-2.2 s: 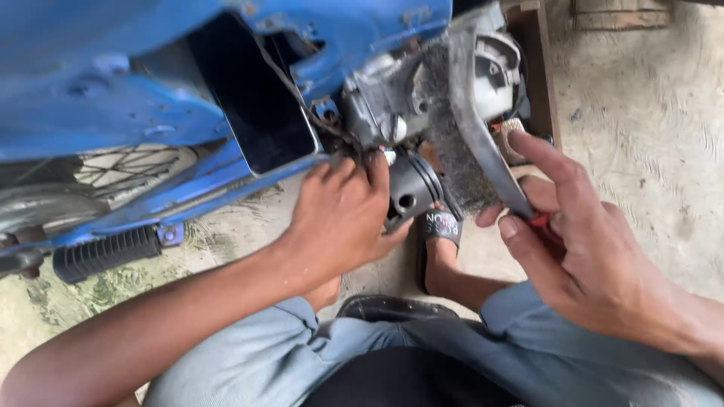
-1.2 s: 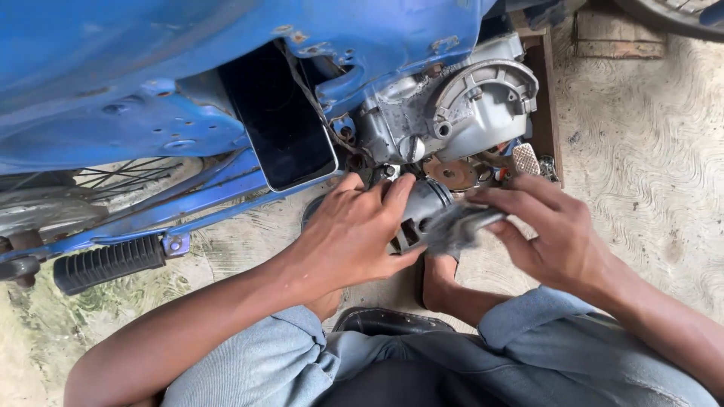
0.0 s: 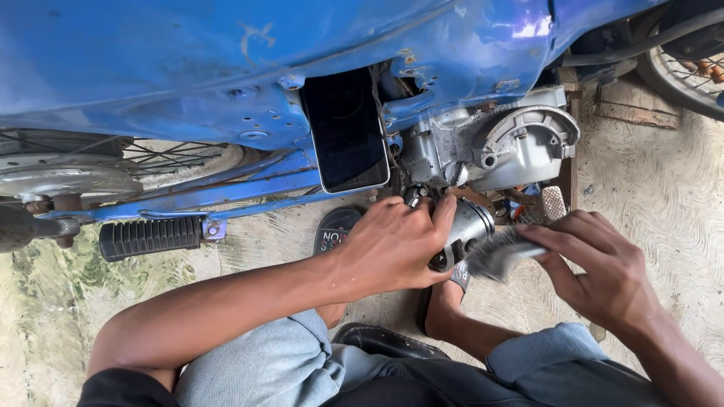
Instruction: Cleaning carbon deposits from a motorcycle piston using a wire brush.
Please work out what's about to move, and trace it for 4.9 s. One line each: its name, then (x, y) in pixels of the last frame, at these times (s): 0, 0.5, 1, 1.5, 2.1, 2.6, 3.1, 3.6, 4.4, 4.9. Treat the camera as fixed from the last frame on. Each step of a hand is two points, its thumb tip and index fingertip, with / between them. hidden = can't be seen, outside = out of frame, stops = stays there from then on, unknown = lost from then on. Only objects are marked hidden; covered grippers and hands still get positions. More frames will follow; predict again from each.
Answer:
wire brush with red handle: (511, 250) (523, 238) (524, 212) (507, 227) (505, 216) (493, 214) (496, 212) (556, 211) (504, 214) (508, 239)
silver metal piston: (464, 231) (465, 232) (463, 232) (458, 231) (455, 234) (449, 238) (448, 240) (456, 232) stops
right hand: (541, 247)/(533, 229) (548, 238)/(543, 219) (548, 232)/(547, 205) (536, 242)/(532, 218) (528, 253)/(516, 223) (515, 259)/(504, 223) (515, 257)/(508, 219) (553, 256)/(552, 217) (523, 258)/(513, 220) (523, 284)/(515, 211)

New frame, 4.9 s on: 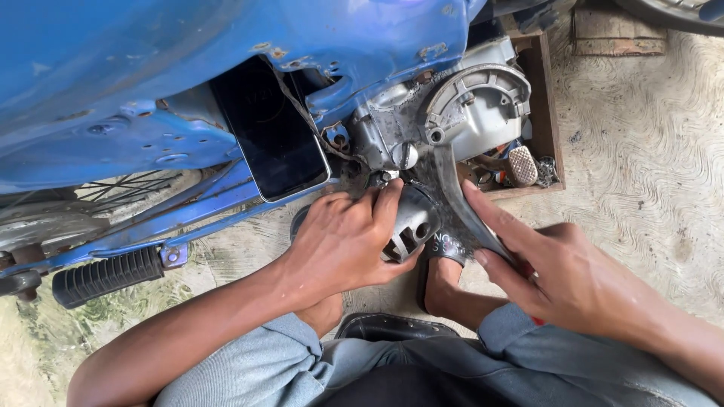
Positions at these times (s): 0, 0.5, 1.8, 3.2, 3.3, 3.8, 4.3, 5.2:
wire brush with red handle: (466, 217) (472, 222) (475, 230) (473, 218) (469, 210) (472, 211) (476, 229) (488, 242)
right hand: (489, 262)/(468, 185) (495, 268)/(470, 189) (512, 289)/(488, 212) (503, 266)/(474, 198) (499, 262)/(473, 195) (503, 259)/(474, 195) (518, 276)/(490, 219) (531, 299)/(493, 232)

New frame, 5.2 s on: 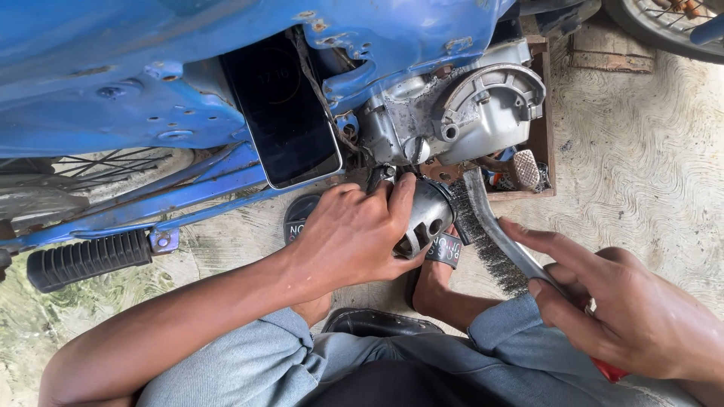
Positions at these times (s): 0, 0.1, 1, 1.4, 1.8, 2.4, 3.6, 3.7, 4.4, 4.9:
wire brush with red handle: (497, 237) (495, 235) (489, 230) (487, 228) (486, 225) (482, 218) (470, 195) (471, 196) (474, 188) (471, 183)
right hand: (538, 295)/(502, 229) (538, 295)/(501, 228) (537, 289)/(497, 228) (534, 289)/(495, 224) (532, 282)/(491, 216) (522, 272)/(486, 202) (498, 237)/(474, 174) (497, 235)/(472, 174) (493, 225)/(477, 164) (492, 220)/(477, 159)

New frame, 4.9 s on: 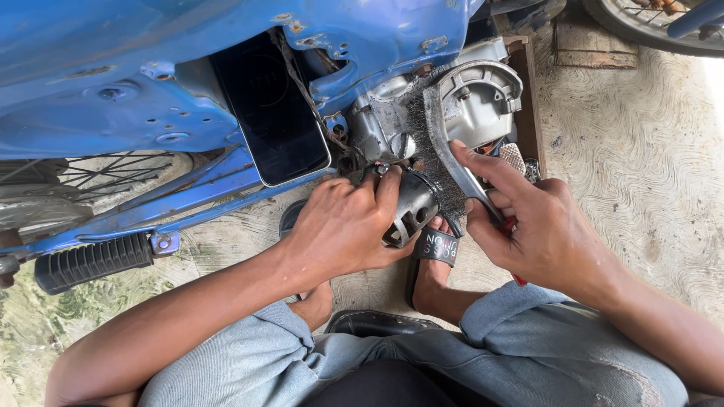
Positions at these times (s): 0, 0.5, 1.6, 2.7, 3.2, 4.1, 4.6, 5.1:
wire brush with red handle: (454, 172) (451, 162) (448, 143) (461, 163) (466, 179) (467, 196) (472, 207) (474, 218)
right hand: (475, 205)/(457, 149) (470, 202)/(456, 142) (459, 177)/(458, 112) (472, 195)/(473, 138) (478, 209)/(479, 152) (486, 228)/(478, 172) (490, 239)/(479, 186) (495, 254)/(484, 202)

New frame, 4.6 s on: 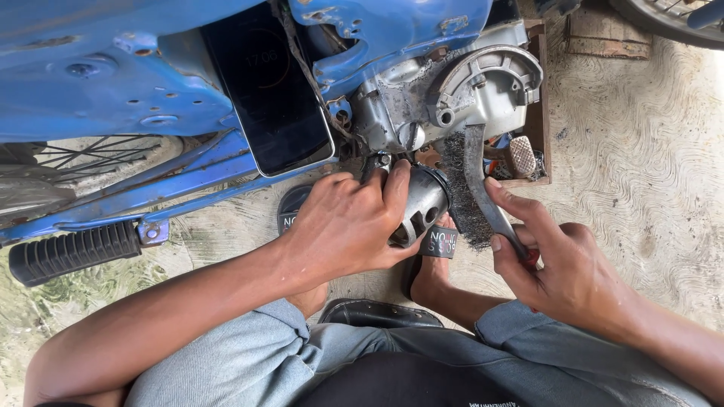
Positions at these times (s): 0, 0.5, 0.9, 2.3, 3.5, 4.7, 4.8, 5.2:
wire brush with red handle: (484, 205) (485, 216) (488, 223) (482, 215) (488, 232) (481, 212) (483, 215) (489, 231)
right hand: (501, 239)/(494, 183) (505, 255)/(498, 200) (515, 266)/(502, 213) (512, 251)/(500, 201) (519, 273)/(504, 211) (511, 248)/(491, 191) (515, 252)/(496, 195) (521, 268)/(505, 208)

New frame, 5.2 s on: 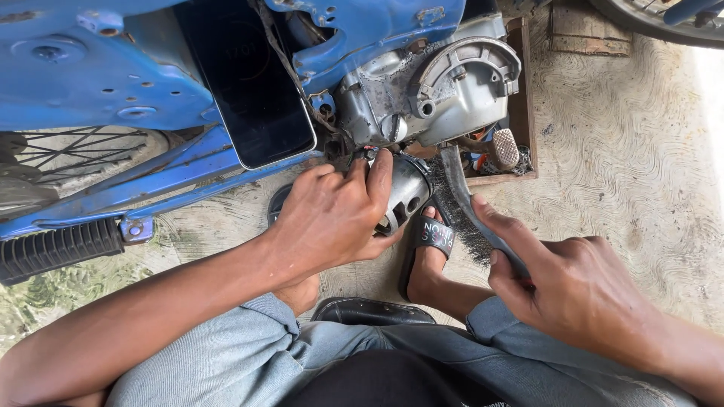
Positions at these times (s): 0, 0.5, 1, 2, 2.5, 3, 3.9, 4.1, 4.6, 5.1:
wire brush with red handle: (473, 220) (470, 224) (464, 203) (472, 225) (465, 204) (471, 208) (480, 235) (478, 230) (476, 222) (473, 218)
left hand: (398, 220)/(376, 142) (400, 218)/(372, 147) (379, 217)/(382, 143) (399, 220)/(377, 145) (386, 224)/(381, 145) (391, 220)/(378, 142) (395, 217)/(377, 143) (396, 217)/(379, 140) (391, 222)/(381, 141) (386, 216)/(383, 138)
right hand: (506, 256)/(488, 197) (506, 257)/(485, 198) (498, 242)/(476, 182) (510, 262)/(486, 203) (498, 240)/(478, 183) (506, 246)/(484, 189) (523, 276)/(493, 219) (520, 271)/(492, 214) (517, 266)/(487, 210) (508, 260)/(483, 207)

